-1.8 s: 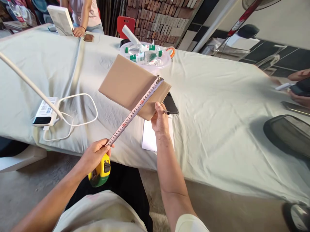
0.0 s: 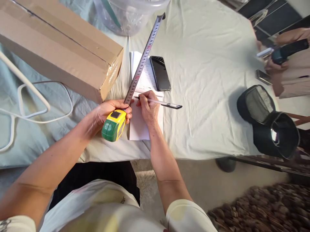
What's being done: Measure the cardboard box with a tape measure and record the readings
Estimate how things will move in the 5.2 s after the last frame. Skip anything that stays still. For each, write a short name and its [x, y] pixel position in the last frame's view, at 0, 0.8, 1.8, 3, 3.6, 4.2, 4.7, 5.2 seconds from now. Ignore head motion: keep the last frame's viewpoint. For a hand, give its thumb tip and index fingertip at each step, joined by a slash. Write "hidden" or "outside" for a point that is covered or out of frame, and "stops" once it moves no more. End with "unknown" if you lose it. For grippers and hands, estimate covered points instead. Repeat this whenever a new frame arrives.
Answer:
yellow and green tape measure: [114, 125] [113, 125] [113, 126] [114, 126] [114, 126] [114, 126] [115, 128] [116, 147]
pen with black cap: [159, 102] [157, 103] [160, 103] [159, 103] [160, 104] [165, 106] [170, 111] [167, 129]
left hand: [129, 107]/[133, 103] [129, 108]/[135, 103] [129, 109]/[131, 106] [129, 109]/[130, 105] [129, 109]/[131, 105] [129, 109]/[133, 105] [131, 114]/[134, 112] [135, 131]/[138, 129]
right hand: [142, 93]/[141, 100] [140, 94]/[141, 101] [143, 95]/[143, 101] [144, 96]/[143, 101] [144, 95]/[143, 101] [149, 94]/[147, 100] [167, 92]/[158, 93] [146, 106]/[148, 109]

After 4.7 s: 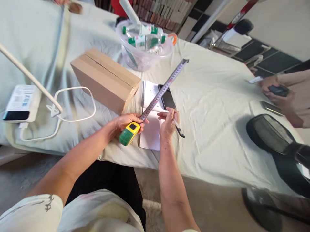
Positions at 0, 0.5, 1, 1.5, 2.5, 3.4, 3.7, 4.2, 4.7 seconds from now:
brown cardboard box: [106, 81] [106, 81] [107, 88] [107, 86] [130, 100] [134, 105] [127, 81] [118, 57] [105, 77]
yellow and green tape measure: [129, 133] [130, 149] [69, 201] [63, 209] [52, 194] [24, 166] [70, 189] [81, 182] [93, 175]
pen with black cap: [176, 125] [173, 137] [137, 112] [131, 108] [171, 118] [177, 121] [166, 107] [160, 93] [149, 112]
left hand: [144, 123]/[147, 122] [147, 135]/[150, 135] [94, 157]/[97, 161] [85, 163]/[89, 170] [87, 159]/[85, 166] [43, 152]/[50, 156] [89, 156]/[92, 160] [91, 149]/[94, 153] [107, 146]/[107, 148]
right hand: [173, 109]/[166, 110] [157, 116]/[158, 120] [123, 114]/[141, 103] [118, 111]/[133, 99] [156, 113]/[160, 99] [162, 115]/[167, 108] [152, 97]/[158, 101] [149, 79]/[149, 90] [143, 102]/[146, 100]

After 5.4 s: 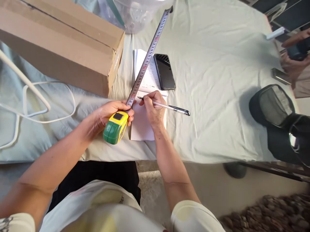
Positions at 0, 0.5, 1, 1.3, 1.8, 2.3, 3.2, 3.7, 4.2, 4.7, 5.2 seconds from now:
yellow and green tape measure: [116, 128] [114, 127] [113, 127] [114, 127] [114, 127] [114, 127] [114, 127] [114, 127] [114, 128] [114, 129] [108, 141]
left hand: [131, 109]/[137, 105] [131, 109]/[129, 107] [130, 110]/[130, 108] [130, 110]/[131, 107] [130, 110]/[130, 108] [130, 110]/[130, 108] [130, 110]/[131, 108] [130, 109]/[132, 107] [130, 109]/[132, 108] [129, 111]/[136, 108] [123, 118]/[127, 119]
right hand: [146, 97]/[146, 101] [144, 97]/[145, 101] [144, 98]/[144, 101] [145, 98]/[145, 101] [144, 98]/[145, 102] [145, 98]/[145, 102] [146, 99]/[146, 102] [147, 99]/[147, 102] [147, 100]/[147, 103] [162, 89]/[156, 94] [149, 93]/[155, 96]

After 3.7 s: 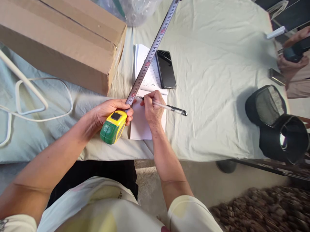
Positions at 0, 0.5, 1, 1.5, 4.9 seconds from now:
brown cardboard box: [61, 40] [61, 40] [61, 40] [61, 40] [102, 85]
yellow and green tape measure: [113, 126] [114, 127] [114, 129] [107, 142] hidden
pen with black cap: [163, 106] [163, 105] [171, 107] [167, 108] [164, 104]
left hand: [130, 108]/[132, 106] [130, 108]/[132, 107] [129, 110]/[136, 107] [124, 118]/[127, 119] unknown
right hand: [147, 97]/[147, 101] [148, 99]/[147, 102] [164, 88]/[157, 93] [151, 92]/[156, 95] [147, 96]/[145, 81]

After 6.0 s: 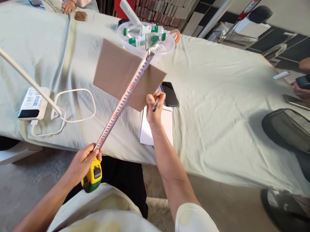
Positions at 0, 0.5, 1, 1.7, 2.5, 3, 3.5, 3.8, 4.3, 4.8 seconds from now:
brown cardboard box: [128, 75] [116, 79] stops
yellow and green tape measure: [92, 175] [125, 147] [130, 129] stops
pen with black cap: [156, 105] [182, 107] [168, 120] [167, 119] [166, 119] [166, 119] [167, 119] [166, 119] [166, 119] [169, 120]
left hand: [102, 149]/[102, 155] [136, 126]/[140, 123] [142, 117]/[146, 115] [143, 118]/[143, 116] stops
right hand: [149, 95]/[154, 97] [173, 92]/[164, 91] [153, 110]/[155, 113] [153, 111]/[152, 115] [153, 112]/[153, 115] [153, 113]/[153, 115] [154, 112]/[153, 115] stops

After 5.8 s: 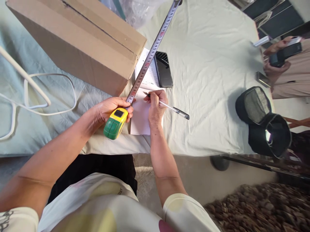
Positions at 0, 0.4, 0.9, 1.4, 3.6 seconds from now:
brown cardboard box: [81, 43] [81, 43] [81, 43] [77, 56] [124, 96]
yellow and green tape measure: [115, 123] [112, 130] [97, 166] [52, 204] outside
pen with black cap: [167, 106] [167, 112] [136, 102] [128, 94] [178, 106]
left hand: [130, 106]/[133, 104] [133, 114]/[137, 116] [129, 149]/[131, 151] [73, 162]/[78, 162] outside
right hand: [153, 92]/[150, 97] [163, 89]/[156, 95] [121, 98]/[134, 86] [111, 98]/[127, 82] [161, 102]/[154, 80]

